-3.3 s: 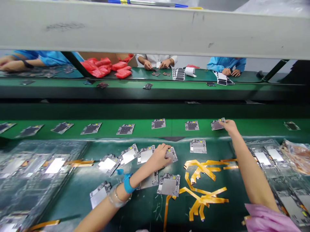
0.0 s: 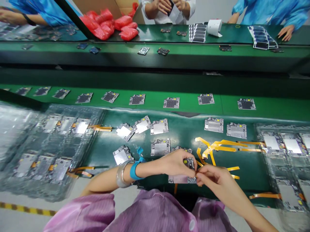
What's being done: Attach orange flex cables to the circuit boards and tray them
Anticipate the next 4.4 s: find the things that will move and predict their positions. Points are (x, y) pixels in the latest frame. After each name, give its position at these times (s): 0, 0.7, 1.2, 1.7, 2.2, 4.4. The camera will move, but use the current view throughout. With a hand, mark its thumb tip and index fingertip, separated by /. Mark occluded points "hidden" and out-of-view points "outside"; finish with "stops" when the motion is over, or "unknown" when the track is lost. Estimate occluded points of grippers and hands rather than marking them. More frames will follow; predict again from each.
circuit board with silver shield: (184, 171) (185, 156) (186, 124) stops
orange flex cable: (200, 165) (202, 159) (179, 146) (179, 147) hidden (183, 135)
circuit board with silver shield: (206, 99) (206, 99) (206, 99) (233, 97) hidden hidden
left hand: (195, 176)/(195, 172) (188, 155)/(187, 148) (190, 132)/(191, 130) (190, 131)/(192, 128) (194, 147)/(195, 131) unknown
right hand: (196, 175)/(196, 179) (196, 158)/(191, 160) (194, 124)/(196, 128) (224, 97)/(230, 95) (207, 147)/(202, 143) (207, 154)/(205, 154)

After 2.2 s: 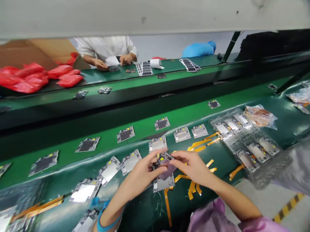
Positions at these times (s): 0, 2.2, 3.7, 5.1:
circuit board with silver shield: (162, 162) hidden (124, 178) (133, 167)
orange flex cable: hidden (183, 163) (188, 173) (184, 175)
right hand: (173, 158)/(170, 156) (179, 163)/(179, 164) (179, 177)/(185, 175) (182, 165)/(179, 171)

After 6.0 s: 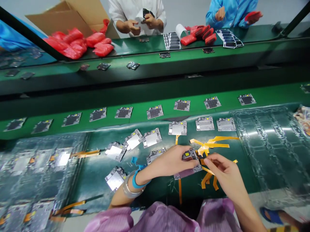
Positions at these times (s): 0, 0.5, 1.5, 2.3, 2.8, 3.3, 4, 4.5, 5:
circuit board with silver shield: (188, 164) (188, 165) (217, 159) (265, 135) (287, 125) (284, 124) stops
orange flex cable: (207, 169) (208, 165) (232, 156) (258, 134) (269, 125) (266, 125) stops
circuit board with silver shield: (212, 102) (212, 102) (212, 102) (212, 102) (212, 102) (245, 97) (129, 149) (106, 132) (102, 135)
circuit board with silver shield: (124, 112) (124, 112) (124, 112) (124, 112) (124, 112) (124, 112) (124, 112) (124, 112) (165, 103)
left hand: (199, 162)/(189, 164) (198, 164)/(191, 166) (230, 162)/(227, 165) (215, 134)/(215, 134) (203, 132)/(203, 132) (194, 131)/(196, 129) (120, 148)/(124, 143) (101, 128)/(105, 126) (141, 122)/(140, 114)
right hand: (204, 160)/(204, 164) (202, 164)/(202, 168) (242, 175)/(235, 167) unknown

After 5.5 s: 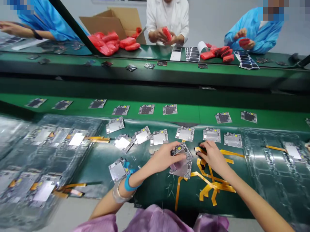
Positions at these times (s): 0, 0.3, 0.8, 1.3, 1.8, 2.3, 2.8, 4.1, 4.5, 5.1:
circuit board with silver shield: (184, 139) (180, 163) (184, 166) (191, 171) (188, 179) (188, 182) (189, 177) (277, 151) (274, 148) (273, 147)
orange flex cable: (200, 151) (198, 154) (199, 159) (201, 168) (201, 175) (202, 176) (205, 176) (252, 148) (254, 148) (256, 148)
circuit board with silver shield: (146, 110) (146, 110) (146, 110) (146, 110) (146, 110) (146, 110) (146, 110) (146, 110) (195, 112) (200, 120)
right hand: (199, 150)/(200, 148) (198, 153)/(198, 151) (201, 155)/(201, 155) (201, 174)/(200, 176) (202, 181)/(203, 188) (200, 186)/(202, 194) (203, 181)/(200, 174) (283, 156)/(279, 155) (280, 152)/(276, 153) (202, 160)/(201, 158)

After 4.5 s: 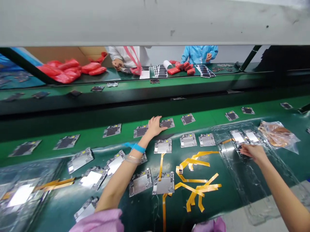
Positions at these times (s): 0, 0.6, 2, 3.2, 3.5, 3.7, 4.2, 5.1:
circuit board with silver shield: (167, 124) (165, 132) (164, 190) (167, 190) (168, 187) (180, 175) (204, 170) (228, 145)
orange flex cable: hidden (180, 169) (181, 185) (179, 184) (186, 184) (193, 170) (211, 157) (228, 146)
circuit board with silver shield: (112, 130) (112, 130) (112, 130) (112, 130) (112, 130) (112, 130) (112, 130) (164, 131)
left hand: (166, 127)/(163, 118) (169, 132)/(164, 132) (180, 190)/(176, 194) (180, 202)/(180, 200) (183, 184)/(180, 189) (186, 174)/(187, 180) (210, 169)/(208, 173) (165, 129)/(162, 129)
right hand: (243, 139)/(241, 141) (183, 168)/(181, 165) (184, 185)/(190, 198) (185, 197)/(190, 208) (186, 191)/(182, 179) (193, 187)/(189, 183) (212, 178)/(208, 178) (230, 152)/(232, 155)

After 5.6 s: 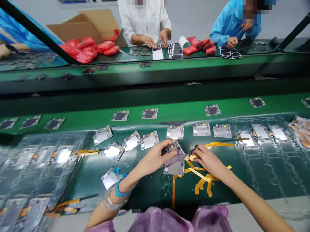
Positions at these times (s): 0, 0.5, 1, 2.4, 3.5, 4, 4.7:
circuit board with silver shield: (173, 153) (174, 161) (183, 167) (181, 177) (212, 171) outside hidden
orange flex cable: (193, 157) (199, 153) (200, 166) (198, 172) (219, 170) (284, 180) hidden
circuit board with silver shield: (150, 113) (150, 113) (150, 113) (150, 113) (150, 113) (150, 113) (208, 109)
left hand: (177, 151)/(176, 150) (178, 158)/(177, 157) (189, 168)/(185, 168) (193, 178)/(192, 176) (213, 175)/(214, 175) (186, 114)/(184, 115) (199, 115)/(197, 104)
right hand: (194, 158)/(193, 158) (200, 148)/(198, 150) (195, 165)/(196, 166) (196, 176)/(200, 184) (218, 174)/(212, 172) outside unknown

